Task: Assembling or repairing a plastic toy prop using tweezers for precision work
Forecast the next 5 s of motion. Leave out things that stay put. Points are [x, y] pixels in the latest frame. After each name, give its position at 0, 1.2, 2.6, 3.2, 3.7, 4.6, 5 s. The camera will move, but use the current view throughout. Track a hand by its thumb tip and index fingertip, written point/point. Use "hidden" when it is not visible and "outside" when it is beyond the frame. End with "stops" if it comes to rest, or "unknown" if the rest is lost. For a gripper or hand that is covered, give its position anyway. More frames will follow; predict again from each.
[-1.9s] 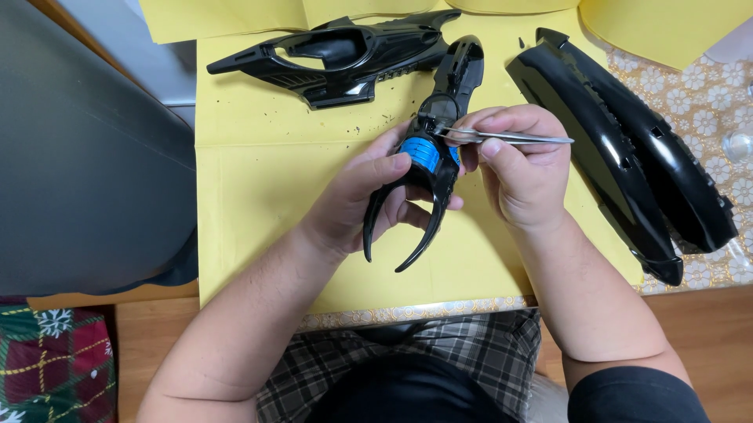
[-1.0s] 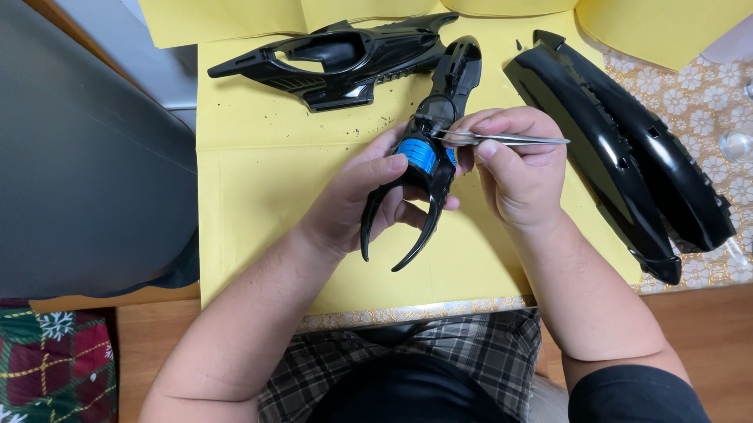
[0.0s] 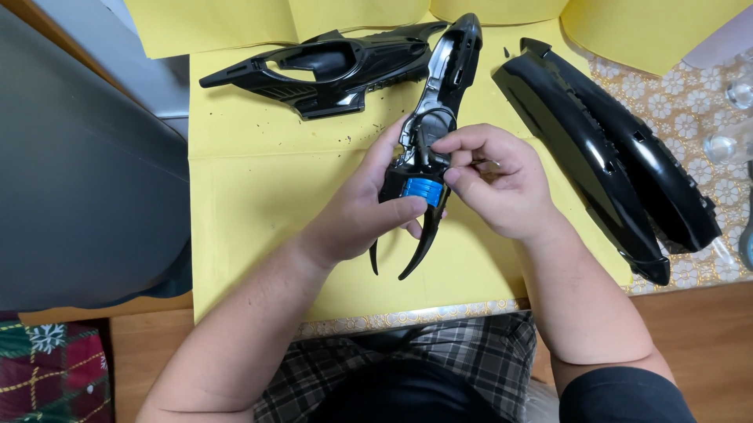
left hand: [428, 203]/[422, 115] [423, 201]/[434, 128] [419, 192]/[442, 140] [416, 190]/[443, 145] stops

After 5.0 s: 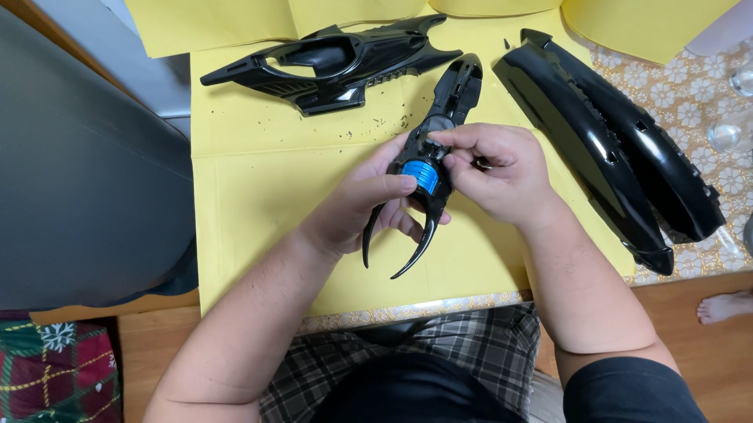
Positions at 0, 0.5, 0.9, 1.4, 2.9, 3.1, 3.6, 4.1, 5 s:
black pronged toy body with blue ribbed band: [428, 148] [428, 148] [428, 148] [427, 147] [423, 143] [423, 145] [412, 133] [432, 148] [424, 141]
metal tweezers: [481, 163] [481, 165] [481, 166] [479, 162] [479, 151] [478, 152] [531, 128] [489, 157] [484, 143]
left hand: [418, 182]/[443, 141] [417, 181]/[444, 143] [417, 181]/[443, 143] [416, 181]/[442, 141] [405, 171]/[437, 139] [406, 171]/[437, 142] [373, 152]/[428, 143] [406, 181]/[442, 143] [421, 191]/[427, 114]
right hand: [448, 155]/[436, 140] [443, 158]/[434, 140] [441, 159]/[434, 139] [446, 153]/[436, 138] [438, 148]/[435, 136] [437, 142]/[435, 139] [501, 115]/[500, 107] [434, 157]/[448, 140] [445, 138]/[439, 137]

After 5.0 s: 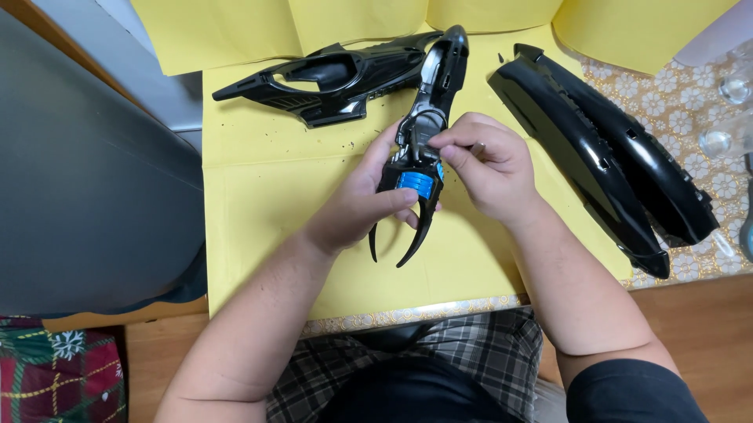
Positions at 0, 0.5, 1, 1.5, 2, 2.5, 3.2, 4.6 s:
left hand: [418, 195]/[424, 123] [423, 201]/[414, 118] [420, 200]/[411, 117] [420, 201]/[411, 117] [423, 202]/[414, 116] [419, 203]/[413, 120] [416, 204]/[409, 114] [429, 199]/[414, 136]
right hand: [441, 145]/[435, 144] [433, 162]/[429, 141] [437, 165]/[435, 140] [436, 168]/[432, 138] [437, 169]/[435, 152] [435, 169]/[432, 154] [438, 172]/[437, 163] [444, 160]/[436, 147]

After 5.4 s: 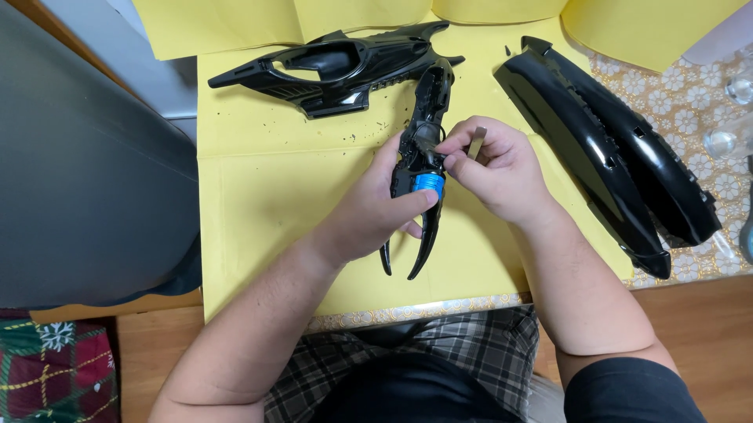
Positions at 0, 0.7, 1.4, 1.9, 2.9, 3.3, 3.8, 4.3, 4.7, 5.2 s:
black pronged toy body with blue ribbed band: [425, 157] [424, 156] [427, 155] [415, 133] [369, 129] [386, 146] [406, 164] [394, 136] [402, 140] [408, 153]
metal tweezers: [475, 145] [473, 139] [478, 135] [498, 130] [482, 167] [490, 158] [500, 147] [510, 137] [491, 149] [465, 177]
left hand: [434, 197]/[418, 129] [433, 192]/[415, 128] [435, 184]/[429, 132] [433, 186]/[405, 104] [401, 156]/[365, 97] [412, 153]/[399, 102] [387, 201]/[418, 147] [397, 156]/[384, 108] [403, 150]/[398, 113] [405, 152]/[417, 144]
right hand: [446, 157]/[442, 146] [443, 164]/[440, 148] [448, 149]/[440, 141] [467, 133]/[470, 125] [430, 161]/[446, 135] [417, 163]/[440, 102] [456, 154]/[443, 113] [481, 115]/[478, 132] [454, 136]/[447, 145] [429, 155]/[429, 163]

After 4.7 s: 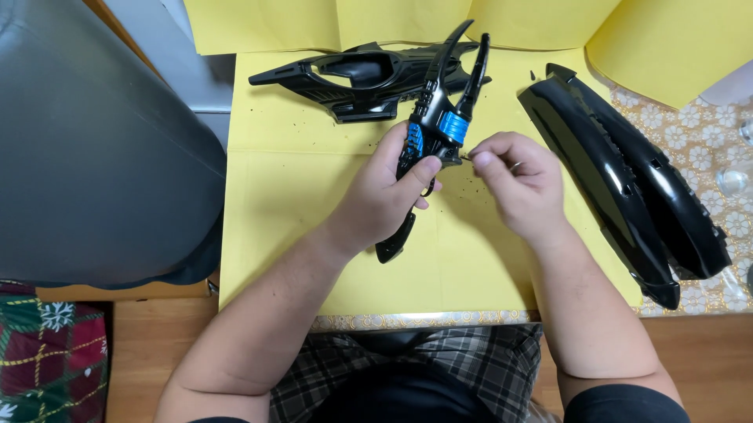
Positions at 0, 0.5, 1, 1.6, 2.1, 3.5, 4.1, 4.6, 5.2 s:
black pronged toy body with blue ribbed band: [431, 150] [436, 163] [429, 167] [434, 167] [430, 164] [440, 171] stops
metal tweezers: [515, 167] [489, 191] [483, 197] [477, 197] [472, 198] [486, 186] [485, 184] [482, 185] [478, 186]
left hand: [432, 160]/[428, 125] [435, 162]/[444, 155] [419, 157]/[428, 135] [420, 157]/[426, 116] [434, 163]/[430, 111] [451, 171]/[437, 105] [453, 174]/[439, 101] stops
right hand: [480, 152]/[473, 159] [456, 167]/[455, 175] [444, 175]/[445, 173] [437, 179]/[457, 170] [439, 178]/[444, 173] [457, 183]/[452, 184] [451, 183]/[453, 185] [450, 182]/[454, 185] [448, 183]/[448, 182]

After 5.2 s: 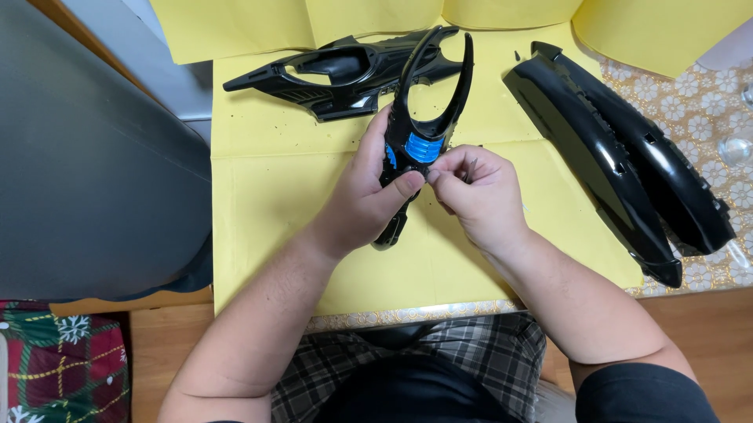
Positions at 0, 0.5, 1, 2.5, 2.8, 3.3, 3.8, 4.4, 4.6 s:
metal tweezers: [462, 176] [465, 175] [463, 179] hidden [481, 199] [458, 216] stops
left hand: [423, 166]/[408, 92] [425, 169]/[409, 93] [422, 161]/[410, 98] [402, 153]/[405, 99] [411, 173]/[406, 100] [424, 192]/[415, 105] [424, 184]/[414, 103] stops
right hand: [432, 176]/[431, 174] [434, 176]/[433, 175] [435, 176]/[430, 170] [475, 156]/[465, 171] [440, 179]/[438, 173] [429, 187]/[422, 186] [426, 179]/[423, 184] stops

